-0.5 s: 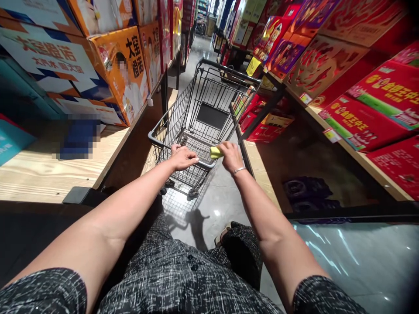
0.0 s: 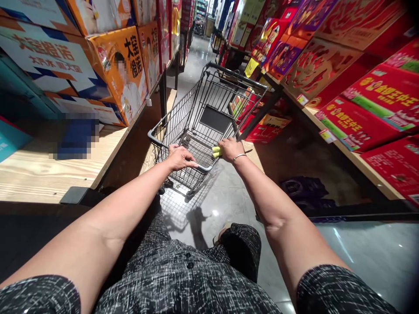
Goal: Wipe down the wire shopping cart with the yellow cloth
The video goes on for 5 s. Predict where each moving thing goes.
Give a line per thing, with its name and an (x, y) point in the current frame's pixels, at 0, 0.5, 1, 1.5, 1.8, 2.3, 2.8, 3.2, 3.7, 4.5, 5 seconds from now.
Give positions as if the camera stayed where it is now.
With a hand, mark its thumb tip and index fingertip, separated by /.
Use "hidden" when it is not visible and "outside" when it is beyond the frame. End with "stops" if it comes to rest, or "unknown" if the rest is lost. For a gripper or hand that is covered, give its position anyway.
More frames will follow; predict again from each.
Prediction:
wire shopping cart: (200, 126) (219, 134) (234, 146) (241, 152) (247, 154) (249, 158) (252, 160) (250, 160) stops
yellow cloth: (217, 152) (226, 153) (198, 181) (196, 187) (215, 173) (195, 192) (234, 173) (266, 172) (214, 180) (246, 170) (211, 187)
left hand: (199, 165)/(194, 164) (198, 164)/(195, 163) (200, 157)/(205, 168) (201, 154)/(204, 164) (204, 153)/(204, 163) (205, 152)/(206, 164) (204, 157)/(205, 160) (202, 153)/(207, 156) (202, 160)/(200, 161) (200, 158)/(200, 156) (204, 173)/(207, 158)
right hand: (220, 153)/(220, 150) (229, 157)/(225, 151) (201, 183)/(195, 180) (198, 191)/(193, 187) (219, 176)/(213, 170) (197, 193)/(194, 193) (242, 175)/(235, 168) (273, 179)/(267, 168) (217, 184)/(211, 178) (248, 177)/(246, 166) (217, 192)/(209, 185)

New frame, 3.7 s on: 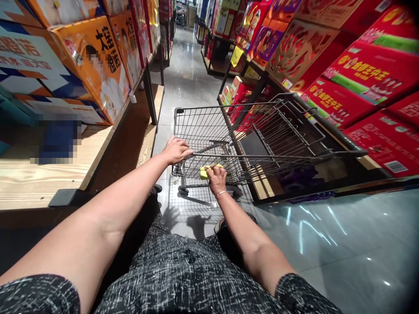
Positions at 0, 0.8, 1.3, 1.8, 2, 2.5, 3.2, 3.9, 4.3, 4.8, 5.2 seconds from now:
wire shopping cart: (237, 144) (237, 143) (237, 144) (235, 143) (229, 142) (227, 142) (225, 139) stops
yellow cloth: (208, 171) (237, 156) (206, 178) (197, 148) (186, 150) (260, 162) (196, 175) (230, 151) (206, 181) (261, 160) (225, 173)
left hand: (193, 152)/(191, 153) (190, 150)/(191, 148) (196, 164)/(197, 149) (183, 156)/(186, 143) (178, 154)/(182, 143) (185, 151)/(185, 138) (193, 143)/(195, 143) (189, 136)/(193, 142) (191, 138)/(194, 142) (193, 140)/(192, 140) (209, 151)/(212, 142)
right hand: (210, 174)/(205, 169) (239, 164)/(236, 153) (212, 183)/(204, 176) (205, 152)/(198, 145) (186, 153)/(181, 150) (268, 167)/(261, 156) (198, 178)/(193, 176) (234, 158)/(230, 148) (210, 182)/(206, 182) (262, 165)/(260, 155) (228, 179)/(223, 171)

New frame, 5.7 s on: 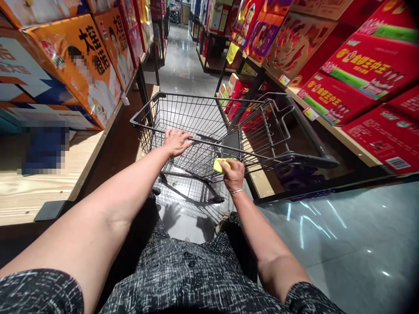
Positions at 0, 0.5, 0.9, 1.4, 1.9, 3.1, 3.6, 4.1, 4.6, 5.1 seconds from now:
wire shopping cart: (213, 135) (210, 134) (213, 134) (209, 137) (210, 137) (213, 134) (210, 133) (208, 138) (203, 138) (197, 141)
yellow cloth: (220, 165) (233, 167) (206, 180) (270, 158) (231, 149) (215, 177) (221, 176) (303, 153) (296, 156) (294, 176)
left hand: (192, 141)/(192, 139) (198, 140)/(194, 137) (203, 154)/(206, 138) (203, 154)/(205, 138) (200, 153)/(203, 140) (199, 153)/(204, 140) (198, 153)/(203, 140) (198, 154)/(202, 138) (200, 143)/(194, 132) (192, 145)/(190, 133)
right hand: (226, 169)/(220, 163) (239, 176)/(234, 165) (213, 183)/(206, 179) (273, 167)/(278, 153) (240, 159)/(234, 145) (219, 184)/(214, 177) (226, 182)/(224, 174) (310, 164)/(313, 146) (297, 166)/(300, 151) (293, 180)/(292, 160)

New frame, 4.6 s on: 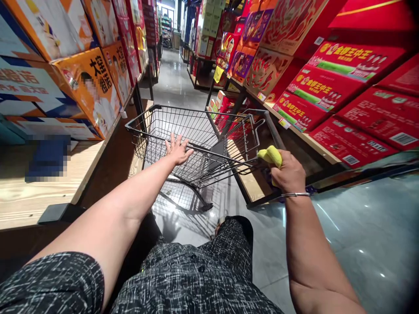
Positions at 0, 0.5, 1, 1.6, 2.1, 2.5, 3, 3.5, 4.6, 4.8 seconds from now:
wire shopping cart: (195, 145) (190, 147) (179, 139) (172, 137) (165, 138) (163, 137) (168, 136) (168, 135) (172, 133) (172, 132)
yellow cloth: (270, 156) (264, 167) (228, 161) (194, 138) (218, 126) (202, 135) (180, 147) (229, 129) (161, 177) (208, 149)
left hand: (193, 149)/(187, 140) (186, 151)/(184, 141) (199, 152)/(204, 144) (193, 156)/(179, 132) (189, 156)/(177, 131) (175, 152)/(162, 127) (165, 145)/(151, 123) (164, 144)/(151, 121) (163, 142)/(161, 120) (161, 142)/(160, 120)
right hand: (272, 164)/(273, 152) (262, 170)/(262, 156) (234, 169)/(227, 155) (201, 144)/(200, 140) (210, 119)/(211, 120) unknown

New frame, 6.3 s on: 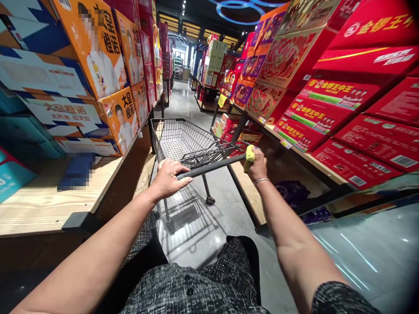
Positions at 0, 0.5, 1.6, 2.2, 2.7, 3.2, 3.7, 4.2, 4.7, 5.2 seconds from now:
wire shopping cart: (189, 148) (190, 148) (192, 149) (191, 147) (195, 151) (198, 160) (205, 166) (204, 164) (206, 168) (207, 172)
yellow cloth: (249, 156) (244, 151) (199, 149) (230, 148) (213, 160) (232, 170) (221, 165) (208, 170) (222, 172) (206, 179)
left hand: (193, 179)/(190, 173) (193, 173)/(191, 176) (167, 153)/(171, 148) (155, 145)/(157, 140) (154, 139)/(151, 132) (216, 177)/(212, 176) (199, 186)/(198, 182) (153, 158)/(158, 154) (165, 154)/(162, 147) (159, 140)/(156, 136)
right hand: (250, 160)/(251, 148) (246, 154)/(243, 154) (196, 153)/(201, 153) (226, 150)/(231, 152) (209, 164)/(216, 162) (229, 170)/(228, 158) (222, 169)/(221, 166) (207, 168)/(209, 167) (220, 172)/(223, 172) (201, 175)/(203, 178)

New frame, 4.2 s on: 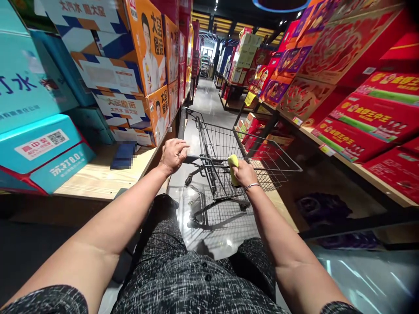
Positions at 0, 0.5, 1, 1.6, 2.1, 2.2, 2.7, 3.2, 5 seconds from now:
wire shopping cart: (232, 161) (234, 166) (233, 169) (228, 171) (226, 167) (226, 165) (227, 165) (227, 162) (234, 168)
yellow cloth: (234, 167) (248, 171) (231, 176) (197, 129) (201, 159) (203, 170) (214, 129) (219, 164) hidden
left hand: (185, 150)/(189, 147) (195, 147)/(192, 142) (189, 134)/(186, 131) (185, 125)/(184, 121) (184, 129)/(183, 120) (184, 129)/(183, 120) (186, 126)/(184, 120) (186, 127)/(184, 121) (211, 145)/(210, 143)
right hand: (233, 166)/(234, 165) (246, 171)/(248, 172) (227, 172)/(228, 175) (201, 135)/(199, 125) (200, 166)/(197, 164) (203, 175)/(200, 174) (214, 132)/(213, 125) (222, 163)/(219, 159) unknown

